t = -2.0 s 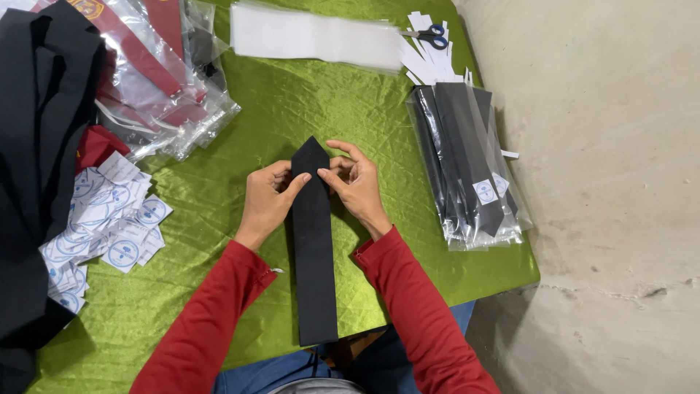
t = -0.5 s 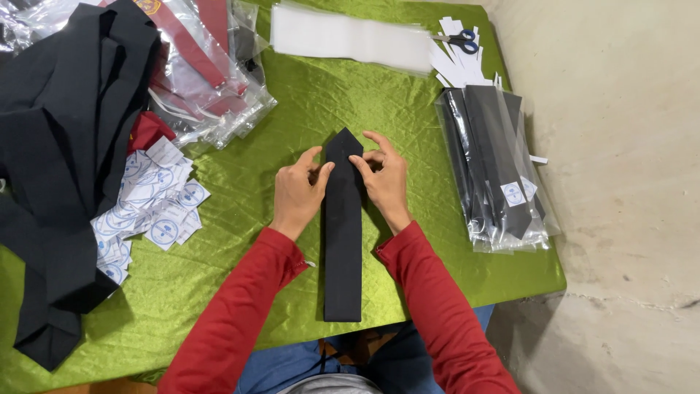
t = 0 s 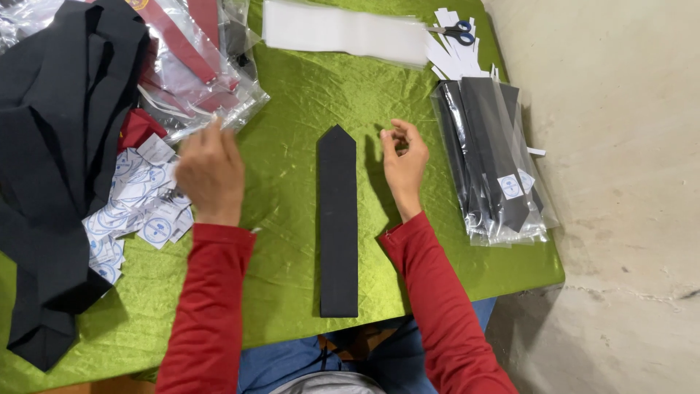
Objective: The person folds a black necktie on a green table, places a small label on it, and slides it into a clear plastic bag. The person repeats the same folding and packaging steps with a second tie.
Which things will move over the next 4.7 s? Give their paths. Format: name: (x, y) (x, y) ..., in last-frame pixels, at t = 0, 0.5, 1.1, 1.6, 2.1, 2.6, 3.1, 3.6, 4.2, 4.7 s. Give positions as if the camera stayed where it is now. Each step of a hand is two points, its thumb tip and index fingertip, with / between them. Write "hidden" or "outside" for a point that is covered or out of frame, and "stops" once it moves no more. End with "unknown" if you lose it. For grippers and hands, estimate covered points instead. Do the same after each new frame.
left hand: (230, 137)/(224, 128) (157, 148)/(150, 140) (331, 164)/(330, 143) (333, 165)/(333, 152) (332, 168)/(329, 155) (324, 161)/(320, 160) (319, 165)/(320, 160) (317, 159)/(319, 155) (286, 138)/(290, 139) (289, 140)/(294, 140)
right hand: (385, 132)/(391, 122) (393, 130)/(392, 125) (345, 161)/(346, 162) (346, 161)/(345, 161) (348, 166)/(349, 167) (346, 168)/(353, 155) (365, 158)/(358, 154) (376, 148)/(369, 143) (398, 75)/(403, 56) (388, 76)/(394, 75)

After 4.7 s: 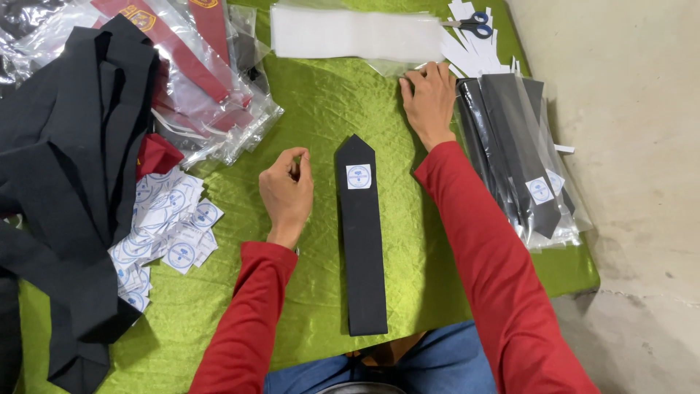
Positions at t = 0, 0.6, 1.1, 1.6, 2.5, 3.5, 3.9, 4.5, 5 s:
clear plastic bag: (366, 46) (372, 61) (362, 67) (340, 82) (336, 75) (340, 72) (338, 77) (346, 89) (347, 92)
left hand: (305, 155)/(310, 154) (302, 155)/(308, 153) (347, 131)/(327, 107) (333, 133)/(325, 103) (345, 129)/(324, 110) (336, 141)/(329, 117) (333, 155)/(334, 127) (343, 161)/(324, 143) (349, 176)/(326, 140)
right hand: (403, 79)/(409, 78) (401, 111)/(400, 96) (359, 119)/(357, 116) (350, 140)/(349, 118) (364, 126)/(366, 130) (362, 136)/(369, 133) (371, 146)/(370, 142) (378, 158)/(374, 156) (380, 160)/(376, 159)

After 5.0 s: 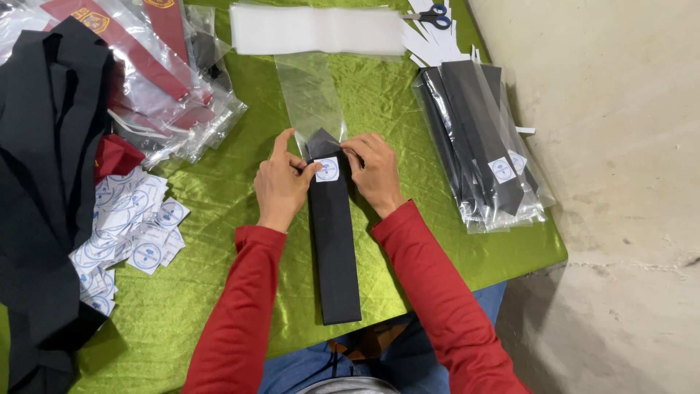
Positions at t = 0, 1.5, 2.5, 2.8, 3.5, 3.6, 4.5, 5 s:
left hand: (317, 167)/(292, 132) (326, 170)/(318, 153) (328, 167)/(326, 134) (328, 165)/(322, 133) (331, 165)/(323, 129) (330, 165)/(323, 129) (331, 175)/(324, 132) (331, 175)/(323, 130)
right hand: (347, 149)/(342, 148) (327, 187)/(347, 176) (326, 184)/(343, 172) (331, 180)/(344, 165) (336, 168)/(344, 150) (335, 169)/(351, 142) (343, 170)/(349, 178) (343, 168)/(346, 175)

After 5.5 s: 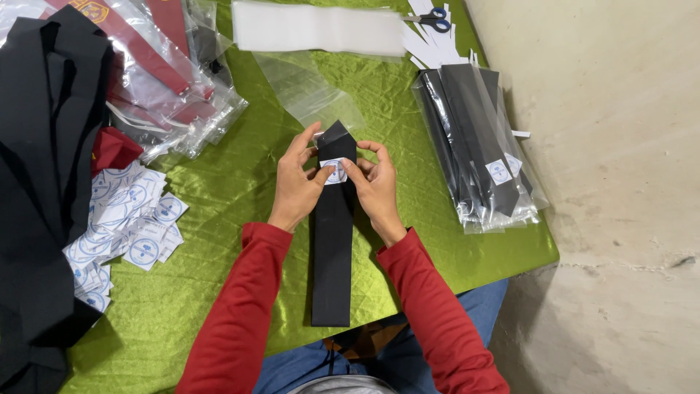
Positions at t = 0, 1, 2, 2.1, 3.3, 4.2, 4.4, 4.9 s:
black necktie: (332, 224) (340, 226) (343, 226) (343, 224) (339, 226) (339, 225) (339, 230) (347, 234)
clear plastic bag: (302, 85) (304, 91) (298, 90) (281, 89) (291, 100) (298, 119) (303, 133) (314, 142)
left hand: (334, 170)/(322, 123) (325, 154)/(316, 130) (315, 161)/(321, 137) (318, 162)/(322, 137) (331, 168)/(315, 133) (331, 175)/(322, 158) (326, 185)/(324, 171) (334, 194)/(335, 181)
right hand: (343, 160)/(356, 142) (344, 162)/(346, 144) (347, 161)/(358, 138) (351, 160)/(369, 138) (343, 213)/(362, 174) (376, 305)/(362, 305) (373, 305)/(367, 302) (375, 309)/(374, 302)

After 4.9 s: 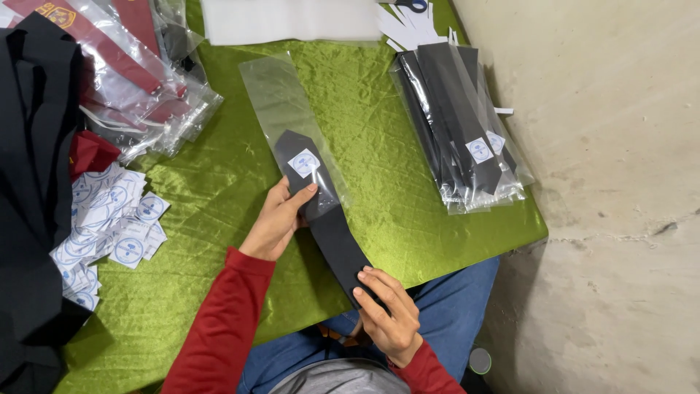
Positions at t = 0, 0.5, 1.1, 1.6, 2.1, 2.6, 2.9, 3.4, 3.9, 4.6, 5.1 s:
black necktie: (328, 223) (327, 206) (324, 181) (322, 177) (322, 174) (323, 175) (327, 176) (319, 162) (329, 154) (318, 173) (322, 171)
small white label with blue logo: (304, 163) (308, 149) (307, 130) (306, 127) (306, 123) (307, 124) (310, 126) (268, 153) (316, 194) (329, 215) (331, 221)
clear plastic bag: (291, 134) (304, 143) (317, 161) (317, 165) (319, 169) (321, 170) (326, 172) (313, 156) (323, 165) (316, 177) (321, 177)
left hand: (315, 184)/(316, 171) (324, 194)/(323, 175) (331, 216)/(307, 196) (332, 224)/(308, 200) (337, 233)/(327, 204) (340, 236)/(337, 207) (331, 219)/(329, 193) (235, 143)/(244, 133) (281, 187)/(289, 155) (308, 151)/(288, 122) (312, 164)/(287, 104)
right hand: (357, 294)/(355, 288) (359, 277)/(350, 277) (363, 251)/(352, 251) (354, 256)/(350, 253) (347, 248)/(349, 249) (352, 252)/(371, 228) (359, 238)/(371, 216) (405, 168)/(429, 133) (364, 109)/(389, 86) (325, 137)/(334, 107) (327, 132)/(332, 111)

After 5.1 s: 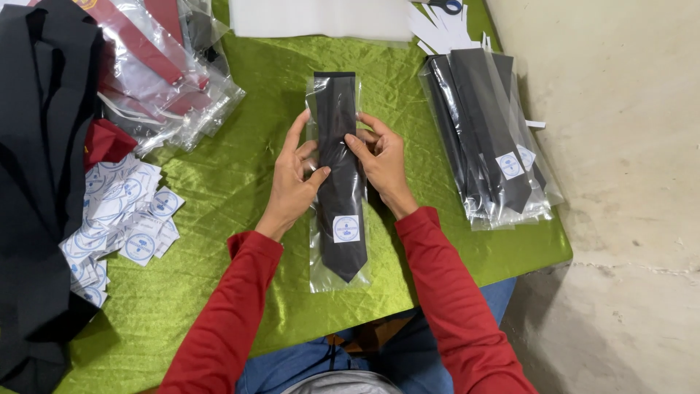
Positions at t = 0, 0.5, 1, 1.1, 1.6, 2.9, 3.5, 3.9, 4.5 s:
black necktie: (340, 176) (343, 185) (347, 175) (348, 172) (351, 147) (505, 124) (489, 120) (490, 121) (479, 127)
small white label with blue logo: (346, 229) (348, 238) (355, 229) (358, 224) (357, 200) (526, 161) (524, 164) (523, 167) (492, 169)
clear plastic bag: (338, 183) (340, 193) (344, 182) (345, 181) (348, 152) (506, 131) (492, 129) (491, 130) (483, 134)
left hand: (331, 168)/(310, 105) (331, 162)/(321, 129) (333, 172)/(318, 128) (334, 175)/(319, 127) (343, 180)/(324, 121) (289, 145)/(296, 137) (295, 147)/(303, 138) stops
right hand: (348, 136)/(354, 114) (351, 132)/(352, 140) (350, 128)/(349, 123) (351, 130)/(354, 124) (354, 131)/(362, 111) (519, 93)/(512, 89) (467, 128)/(474, 99) (455, 132)/(463, 104) (478, 112)/(497, 83)

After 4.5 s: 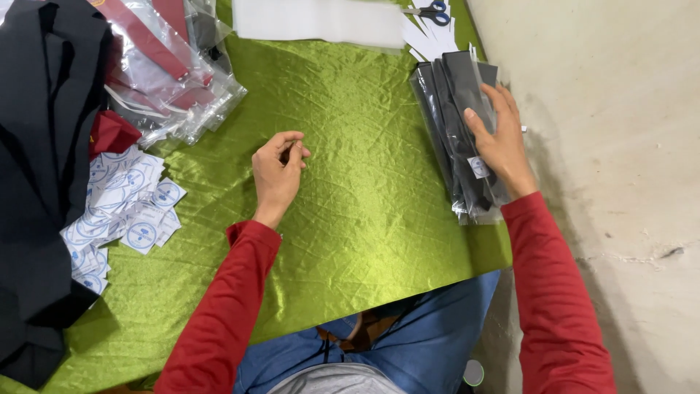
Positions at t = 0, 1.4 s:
black necktie: (466, 127) (481, 121)
clear plastic bag: (469, 134) (484, 128)
left hand: (297, 145)/(305, 139) (420, 311)/(398, 308)
right hand: (464, 114)/(481, 89) (558, 380)/(511, 336)

